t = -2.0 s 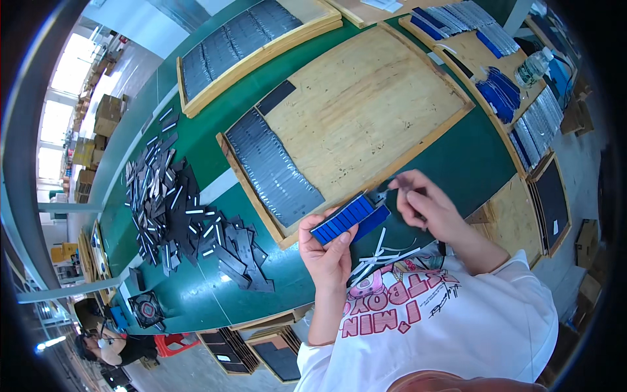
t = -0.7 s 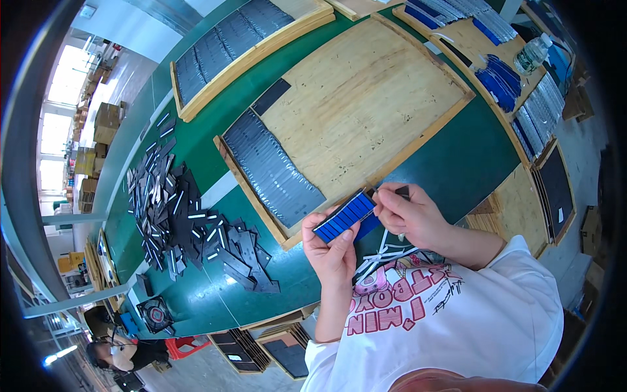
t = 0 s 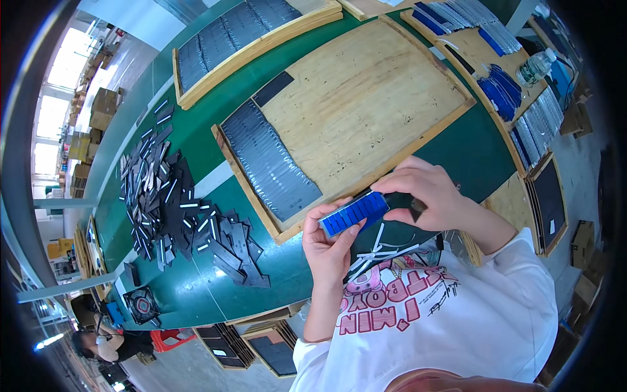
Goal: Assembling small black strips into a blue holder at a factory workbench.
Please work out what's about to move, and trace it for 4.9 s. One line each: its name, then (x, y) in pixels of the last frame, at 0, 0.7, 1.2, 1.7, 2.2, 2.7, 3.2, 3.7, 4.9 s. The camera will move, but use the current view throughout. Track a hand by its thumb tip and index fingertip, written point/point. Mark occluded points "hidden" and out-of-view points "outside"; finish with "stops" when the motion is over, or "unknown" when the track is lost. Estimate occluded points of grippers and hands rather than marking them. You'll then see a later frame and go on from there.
blue solar cell panel with black backing: (353, 214) (354, 213) (353, 213) (352, 213) (352, 213) (351, 210) (347, 211) (356, 205) (270, 92)
tape-wrapped scraper blade: hidden hidden hidden hidden hidden hidden (392, 179) hidden (324, 133)
right hand: (388, 214)/(384, 187) (387, 211)/(375, 184) (384, 214)/(372, 178) (384, 215)/(372, 179) (384, 215)/(372, 180) (386, 213)/(372, 176) (367, 208)/(356, 173) (352, 210)/(345, 169) (335, 146)/(313, 128)

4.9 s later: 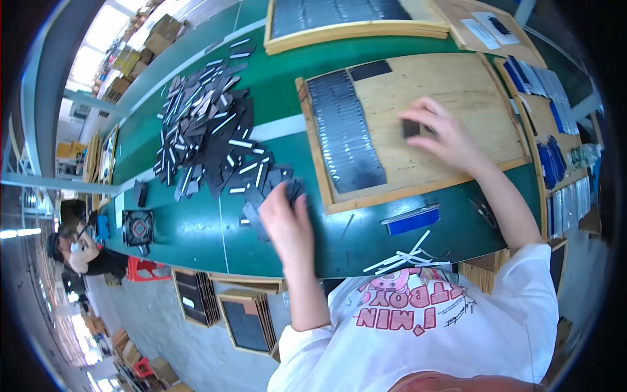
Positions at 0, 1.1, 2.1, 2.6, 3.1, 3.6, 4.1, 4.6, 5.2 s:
black backing strip: (292, 191) (377, 206) (363, 197) (370, 197) (369, 195) (369, 195) (401, 201) stops
blue solar cell strip: (412, 221) (412, 221) (412, 221) (415, 224) (414, 222) (416, 222) (418, 204) (410, 203) (413, 202)
tape-wrapped scraper blade: (410, 128) (374, 175) (437, 236) (434, 231) (432, 233) (434, 231) (448, 211) (446, 211) (443, 211)
left hand: (307, 200)/(291, 185) (372, 218)/(361, 183) (364, 211)/(345, 183) (370, 210)/(354, 184) (370, 208)/(354, 183) (371, 208)/(354, 184) (399, 220)/(381, 191) (400, 217)/(386, 189) (401, 216)/(387, 188)
right hand: (415, 145)/(404, 120) (369, 161)/(369, 141) (420, 238)/(422, 222) (418, 233)/(419, 217) (419, 232)/(417, 220) (420, 232)/(420, 216) (420, 221)/(425, 196) unknown

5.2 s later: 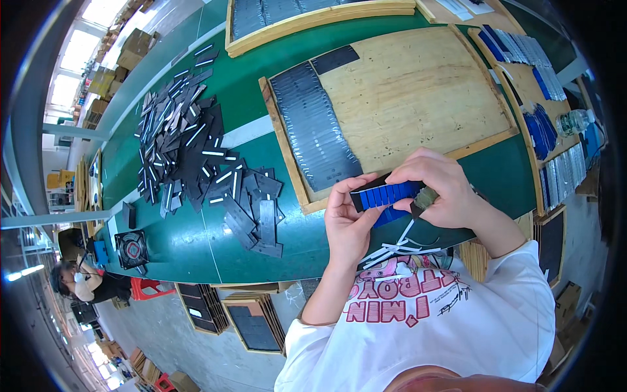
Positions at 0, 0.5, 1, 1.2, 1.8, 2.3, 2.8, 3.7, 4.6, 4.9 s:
tape-wrapped scraper blade: (424, 199) (421, 199) (416, 202) (417, 201) (413, 202) (434, 188) (435, 185) (437, 169) (441, 161) (439, 161)
right hand: (399, 206)/(398, 181) (397, 203)/(394, 179) (391, 207)/(388, 182) (391, 207)/(389, 183) (399, 202)/(387, 180) (403, 202)/(405, 169) (402, 202)/(407, 166) (414, 182)/(409, 162) (416, 179)/(410, 154) (416, 180)/(408, 156)

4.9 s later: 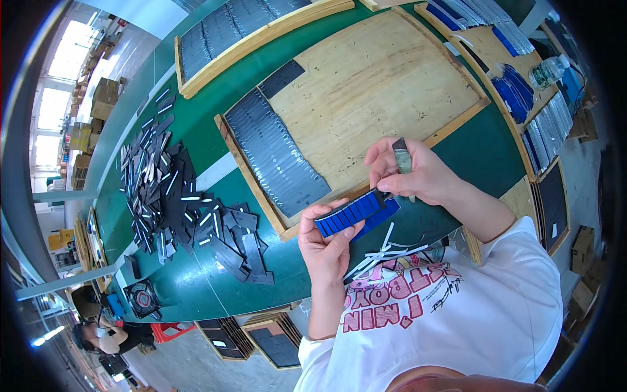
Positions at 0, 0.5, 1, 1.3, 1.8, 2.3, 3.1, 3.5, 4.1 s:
black backing strip: (349, 211) (349, 210) (349, 207) (352, 204) (362, 203) (346, 199) (341, 150) (282, 84) (282, 83)
blue solar cell strip: (348, 215) (349, 213) (351, 207) (352, 205) (362, 204) (346, 200) (341, 150) (282, 84) (282, 83)
tape-wrapped scraper blade: (403, 161) (404, 162) (406, 161) (395, 172) (399, 161) (403, 150) (373, 134) hidden hidden
left hand: (352, 230)/(327, 210) (353, 229)/(328, 211) (354, 226)/(329, 206) (348, 216)/(324, 198) (337, 216)/(328, 199) (316, 219)/(299, 212) (313, 212)/(310, 189) (324, 215)/(317, 202) (359, 218)/(350, 206)
right hand: (382, 187)/(370, 163) (383, 185)/(371, 161) (383, 185)/(372, 156) (370, 206)/(360, 166) (359, 200)/(353, 163) (373, 172)/(366, 153) (343, 171)/(323, 143) (299, 90)/(282, 70) (296, 93)/(279, 72)

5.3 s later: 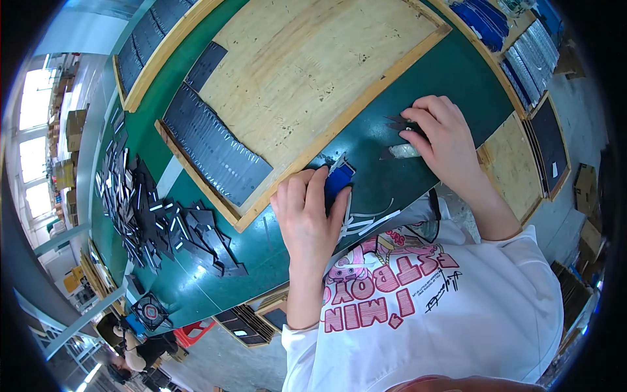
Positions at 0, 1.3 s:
black thread snips: (406, 125) (348, 163)
right hand: (409, 136)/(412, 118) (358, 161)/(353, 168)

